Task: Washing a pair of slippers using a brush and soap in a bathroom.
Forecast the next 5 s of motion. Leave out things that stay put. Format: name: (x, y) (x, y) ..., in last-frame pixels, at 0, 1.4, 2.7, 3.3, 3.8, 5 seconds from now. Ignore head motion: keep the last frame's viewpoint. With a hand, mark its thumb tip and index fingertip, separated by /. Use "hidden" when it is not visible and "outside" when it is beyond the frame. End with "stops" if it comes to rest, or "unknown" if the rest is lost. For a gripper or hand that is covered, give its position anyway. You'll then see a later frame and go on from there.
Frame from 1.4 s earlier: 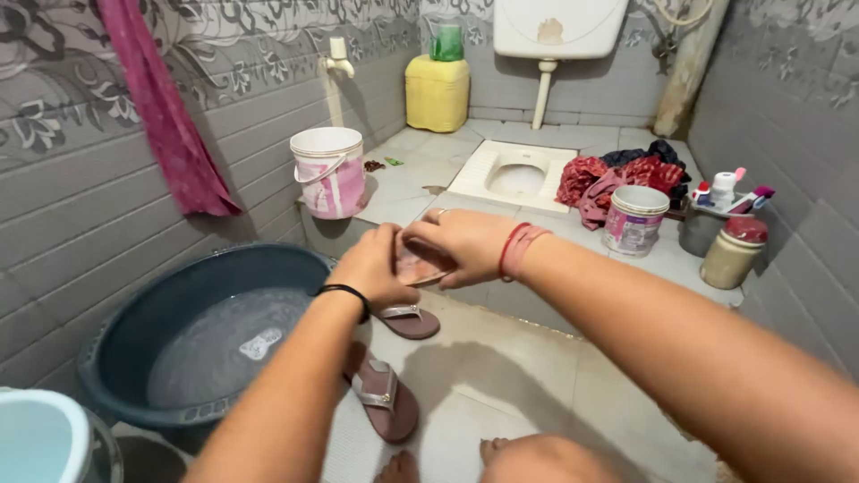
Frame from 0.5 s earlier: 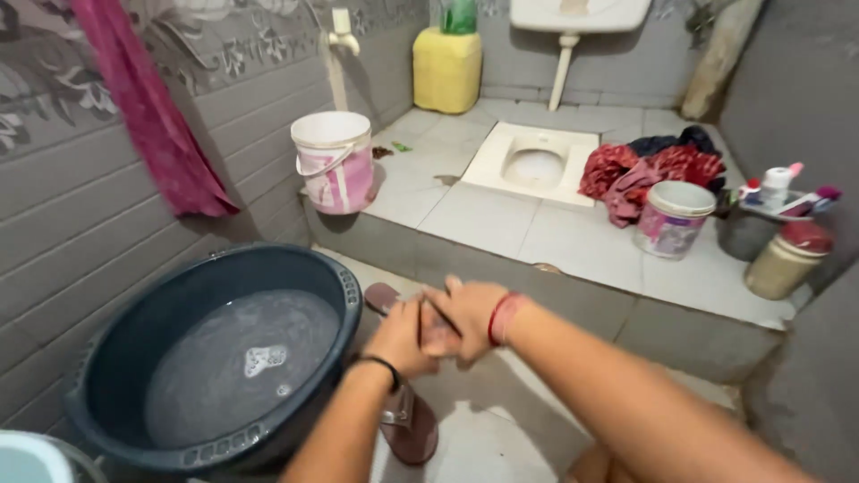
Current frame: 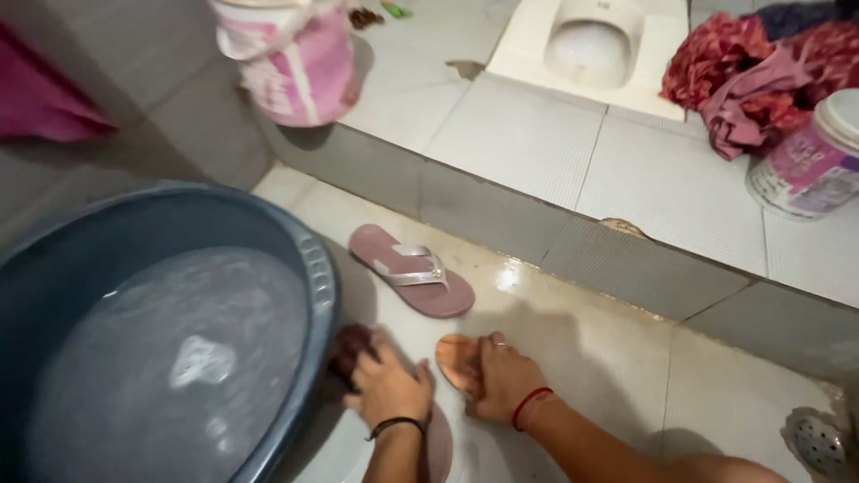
wooden scrub brush with white bristles: (463, 365) (428, 324) (441, 336) (429, 314) (445, 320) (515, 327)
pink flip-flop with silver straps: (432, 440) (418, 398) (429, 417) (433, 411) (435, 406) (448, 383)
left hand: (428, 363)/(383, 326) (404, 384)/(397, 367) (420, 391)/(410, 390) (424, 389)/(414, 389) (429, 385)/(417, 386) (438, 377)/(437, 367)
right hand: (472, 405)/(485, 354) (412, 350)/(421, 305) (449, 375)/(421, 333) (423, 345)/(413, 303) (444, 356)/(426, 311) (507, 331)/(501, 296)

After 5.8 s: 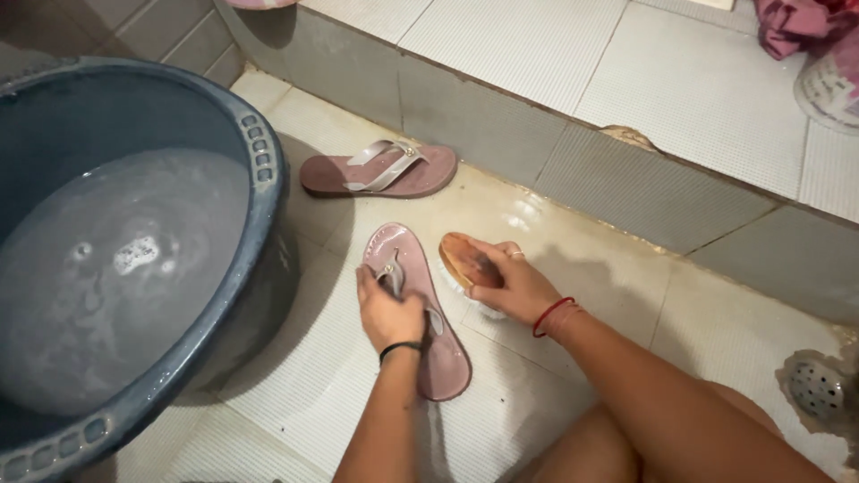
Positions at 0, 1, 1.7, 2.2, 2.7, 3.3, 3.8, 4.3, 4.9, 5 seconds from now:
wooden scrub brush with white bristles: (472, 271) (447, 285) (415, 221) (477, 302) (501, 291) (506, 293) (496, 282) (447, 265) (543, 290) (508, 281)
pink flip-flop with silver straps: (417, 309) (419, 318) (416, 311) (398, 301) (392, 288) (393, 288) (397, 285) (394, 283) (437, 302) (433, 305)
left hand: (415, 286)/(361, 269) (400, 293)/(375, 260) (398, 290)/(378, 260) (406, 286)/(422, 260) (436, 315)/(415, 290) (435, 317)/(421, 300) (439, 313)/(422, 298) (440, 316)/(421, 296) (487, 336)/(480, 320) (468, 271)/(436, 259)
right hand: (473, 294)/(472, 242) (444, 322)/(425, 273) (409, 255)/(398, 205) (482, 327)/(450, 274) (520, 324)/(477, 278) (525, 331)/(486, 283) (516, 324)/(472, 273) (454, 308)/(432, 258) (542, 305)/(517, 266) (504, 301)/(483, 261)

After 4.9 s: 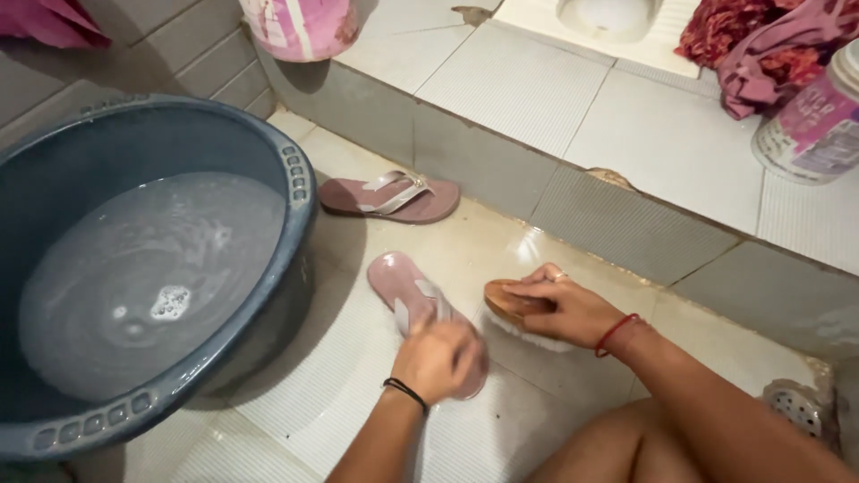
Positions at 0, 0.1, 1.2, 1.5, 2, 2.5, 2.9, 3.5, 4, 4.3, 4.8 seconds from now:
wooden scrub brush with white bristles: (523, 313) (492, 304) (443, 285) (449, 310) (453, 345) (476, 282) (505, 271) (475, 280) (459, 311) (441, 337) (508, 280)
pink flip-flop with silver straps: (427, 322) (424, 326) (436, 335) (433, 335) (427, 311) (430, 320) (441, 321) (437, 330) (442, 335) (448, 325) (444, 333)
left hand: (472, 355)/(466, 340) (457, 294)/(428, 282) (410, 316)/(408, 291) (412, 318)/(409, 294) (411, 306)/(412, 287) (414, 302)/(413, 284) (453, 316)/(422, 273) (445, 351)/(419, 298) (434, 341)/(423, 332) (431, 355)/(412, 324) (437, 350)/(409, 323)
right hand: (523, 326)/(501, 291) (488, 322)/(470, 285) (419, 296)/(439, 255) (427, 334)/(445, 285) (443, 381)/(446, 317) (477, 263)/(475, 244) (511, 263)/(511, 238) (468, 309)/(479, 258) (468, 332)/(459, 283) (454, 346)/(444, 320) (493, 323)/(498, 288)

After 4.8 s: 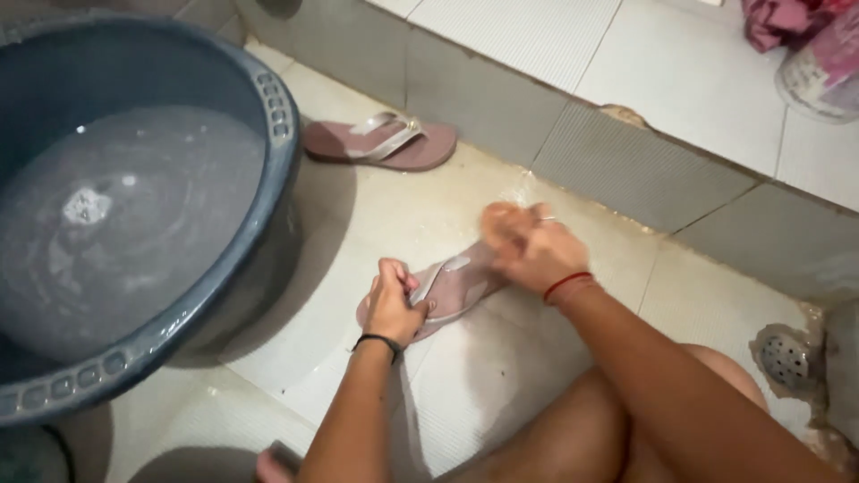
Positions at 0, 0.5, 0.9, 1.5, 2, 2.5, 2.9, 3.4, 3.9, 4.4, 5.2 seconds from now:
wooden scrub brush with white bristles: (510, 232) (605, 280) stops
pink flip-flop with silver straps: (440, 288) (437, 281) (430, 290) (453, 286) (473, 283) stops
small pink and white plastic tub: (821, 70) (821, 70) (821, 70) (816, 66) (689, 48) (345, 24) (235, 206) (268, 236) (266, 95) (581, 294) (492, 216)
left hand: (432, 304)/(403, 276) (434, 291)/(411, 270) (489, 266)/(487, 249) (801, 119)/(782, 80) (707, 94)/(758, 0) (252, 87)/outside (143, 226)/(111, 198) (180, 225)/(179, 218) (125, 66)/(158, 62) (482, 242)/(483, 246) (428, 170)/(441, 174)
right hand: (492, 277)/(498, 241) (524, 287)/(532, 212) (522, 253)/(505, 221) (858, 115)/outside (774, 82)/(787, 66) (296, 43)/(353, 55) (176, 163)/(226, 167) (175, 215)/(204, 200) (125, 162)/(200, 130) (569, 345)/(578, 312) (460, 113)/(455, 153)

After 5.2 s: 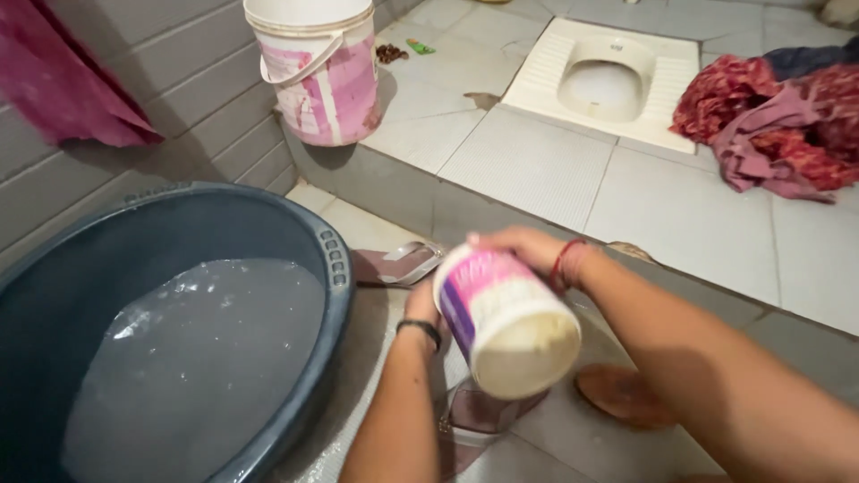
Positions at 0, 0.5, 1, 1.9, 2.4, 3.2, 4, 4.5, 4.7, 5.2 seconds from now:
wooden scrub brush with white bristles: (625, 396) (625, 396) (625, 396) (625, 396) (625, 396) (625, 396) (546, 394) (178, 291) (224, 341) (240, 355)
pink flip-flop with silver straps: (481, 413) (481, 413) (481, 413) (465, 374) (487, 325) (451, 363) (456, 369) stops
pink flip-flop with silver straps: (395, 266) (395, 266) (395, 266) (406, 259) (422, 368) (378, 385) stops
small pink and white plastic tub: (505, 319) (534, 305) (560, 288) (548, 298) stops
left hand: (442, 277)/(454, 280) (436, 266)/(458, 278) (439, 384)/(421, 380) (420, 282)/(407, 262) (433, 332)/(441, 344) (387, 419)/(373, 404) (494, 382)/(486, 364) (172, 282)/(174, 276) (187, 353)/(190, 330) (171, 267)/(199, 290)
right hand: (471, 239)/(469, 269) (508, 246)/(490, 271) (547, 319)/(551, 308) (478, 413)/(481, 342) (521, 391)/(523, 319) (474, 382)/(480, 351) (542, 415)/(540, 377) (204, 333)/(204, 264) (246, 352)/(221, 303) (214, 346)/(212, 317)

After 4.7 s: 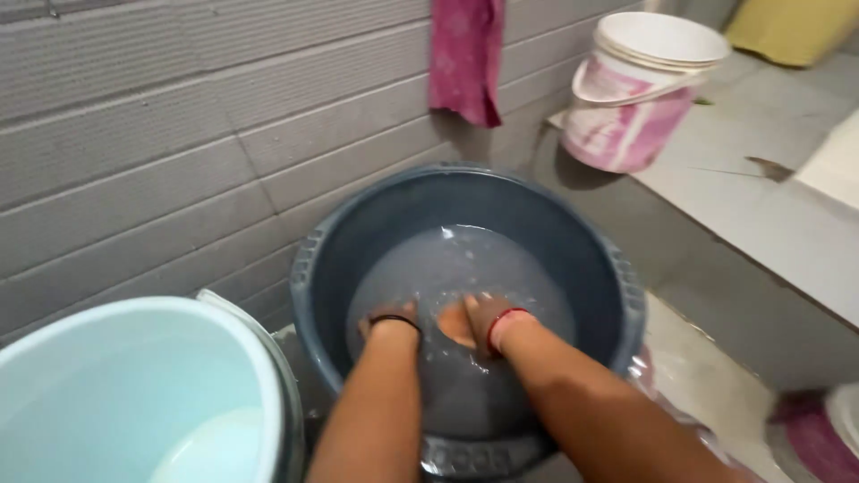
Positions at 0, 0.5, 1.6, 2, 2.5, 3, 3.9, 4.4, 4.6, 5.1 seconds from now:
wooden scrub brush with white bristles: (459, 325) (478, 343) outside outside outside outside outside outside hidden hidden
small pink and white plastic tub: (819, 436) (819, 436) (819, 436) (819, 436) (819, 436) (819, 436) (808, 423) (660, 293) (476, 284) (459, 350)
left hand: (410, 319)/(410, 299) (470, 249)/(479, 276) outside (578, 344)/(573, 330) (483, 381)/(467, 380) (472, 368)/(459, 369) (776, 442)/(752, 435) (520, 293)/(508, 293) (379, 289)/(385, 300) (445, 305)/(434, 312)
right hand: (470, 341)/(458, 288) (457, 326)/(452, 298) outside (634, 428)/(616, 352) (550, 385)/(532, 379) (551, 381)/(535, 378) outside/(822, 443) (742, 304)/(738, 310) (527, 255)/(533, 259) (448, 325)/(459, 310)

